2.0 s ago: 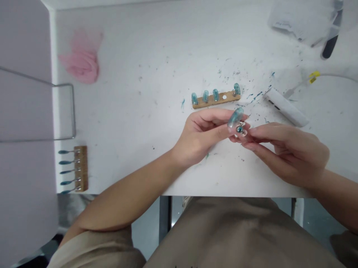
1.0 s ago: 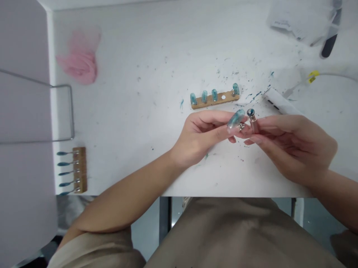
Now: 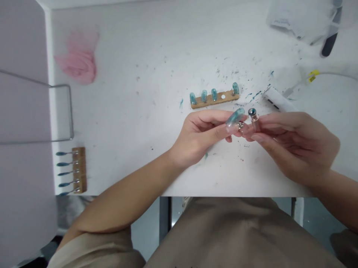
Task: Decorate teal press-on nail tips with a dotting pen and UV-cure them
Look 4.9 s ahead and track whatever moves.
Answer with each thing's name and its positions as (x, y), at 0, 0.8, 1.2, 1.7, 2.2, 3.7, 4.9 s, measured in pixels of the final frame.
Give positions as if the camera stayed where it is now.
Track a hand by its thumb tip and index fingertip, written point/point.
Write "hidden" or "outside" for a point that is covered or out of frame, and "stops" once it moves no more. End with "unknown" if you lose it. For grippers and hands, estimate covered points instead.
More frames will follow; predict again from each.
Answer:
teal nail tip on metal stand: (235, 119) (235, 120) (234, 116) (232, 115) (229, 116) (230, 125) (230, 124)
rose-gold ball-tipped pen: (256, 125) (254, 125) (250, 130) (264, 118) (262, 122) (246, 139) (248, 136)
left hand: (245, 127)/(245, 121) (242, 127)/(244, 123) (245, 124)/(245, 119) (243, 123)/(239, 119) (240, 122)/(236, 116) (247, 137)/(237, 121) (243, 134)/(239, 121)
right hand: (252, 139)/(253, 123) (252, 141)/(251, 122) (251, 143)/(248, 127) (256, 130)/(262, 117) (255, 135)/(258, 123) (247, 152)/(246, 145) (247, 150)/(246, 142)

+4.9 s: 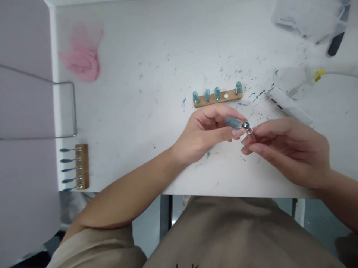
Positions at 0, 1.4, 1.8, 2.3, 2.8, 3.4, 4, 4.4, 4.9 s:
teal nail tip on metal stand: (234, 123) (235, 120) (236, 120) (238, 116) (238, 120) stops
rose-gold ball-tipped pen: (251, 136) (249, 138) (246, 140) (260, 130) (256, 131) (255, 132) (255, 132) (251, 136) (254, 133)
left hand: (247, 134)/(243, 121) (252, 141)/(241, 125) (252, 142)/(241, 125) (252, 133)/(247, 122) (251, 132)/(244, 127) (249, 131)/(246, 126) (248, 127)/(246, 125) stops
right hand: (250, 150)/(249, 141) (250, 150)/(247, 142) (250, 152)/(245, 146) (255, 145)/(258, 134) (253, 144)/(255, 136) (252, 145)/(254, 137) (252, 145)/(253, 137) (250, 148)/(250, 141) (252, 147)/(253, 139)

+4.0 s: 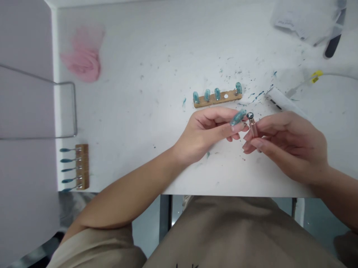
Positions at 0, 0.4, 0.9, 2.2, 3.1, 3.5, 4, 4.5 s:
rose-gold ball-tipped pen: (255, 132) (250, 136) (254, 132) (251, 137) (249, 137) (252, 134) (248, 140) (257, 132)
left hand: (248, 127)/(245, 125) (248, 126)/(247, 119) (248, 126)/(243, 124) (250, 129)/(242, 122) (252, 132)/(240, 121) (247, 126)/(240, 122) (245, 125)/(238, 120) (248, 127)/(246, 118)
right hand: (252, 144)/(253, 136) (249, 147)/(250, 140) (251, 146)/(253, 138) (250, 149)/(248, 141) (249, 151)/(246, 142) (250, 148)/(251, 140) (249, 152)/(247, 145) (253, 144)/(254, 134)

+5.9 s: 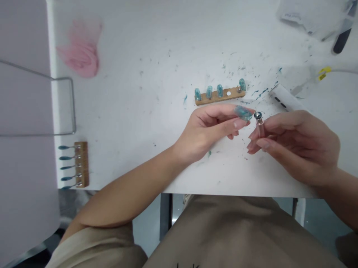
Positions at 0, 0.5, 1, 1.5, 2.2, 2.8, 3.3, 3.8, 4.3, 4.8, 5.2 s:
rose-gold ball-tipped pen: (261, 130) (257, 135) (263, 132) (270, 123) (263, 122) (262, 129) (261, 129) (256, 138) (252, 129) (252, 138) (251, 138)
left hand: (254, 122)/(249, 118) (253, 124)/(248, 119) (250, 122)/(242, 115) (248, 124)/(242, 114) (252, 123)/(240, 117) (250, 125)/(239, 117) (252, 127)/(239, 119) (254, 129)/(238, 121) (251, 124)/(235, 118) (258, 133)/(239, 124) (257, 133)/(240, 126)
right hand: (257, 144)/(259, 136) (255, 148)/(254, 139) (263, 140)/(256, 135) (262, 134)/(267, 125) (259, 131)/(261, 123) (259, 139)/(260, 131) (257, 139)/(259, 130) (256, 148)/(258, 143) (252, 130)/(250, 130) (253, 128)/(250, 124) (287, 114)/(304, 106)

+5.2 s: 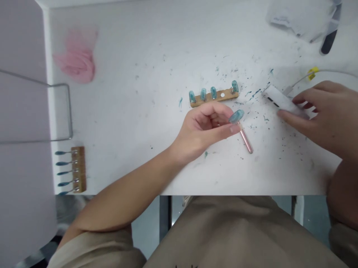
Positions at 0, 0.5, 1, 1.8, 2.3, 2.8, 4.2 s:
teal nail tip on metal stand: (237, 116) (240, 119) (254, 132) (261, 99) (261, 99) (259, 100) (261, 102)
white handheld UV lamp: (286, 104) (310, 96) outside outside outside outside (354, 79)
left hand: (249, 133)/(233, 126) (252, 132)/(235, 129) (250, 138)/(247, 138) (252, 103)/(259, 103) (250, 102)/(262, 105) (248, 105)/(258, 107) (251, 108)/(260, 107)

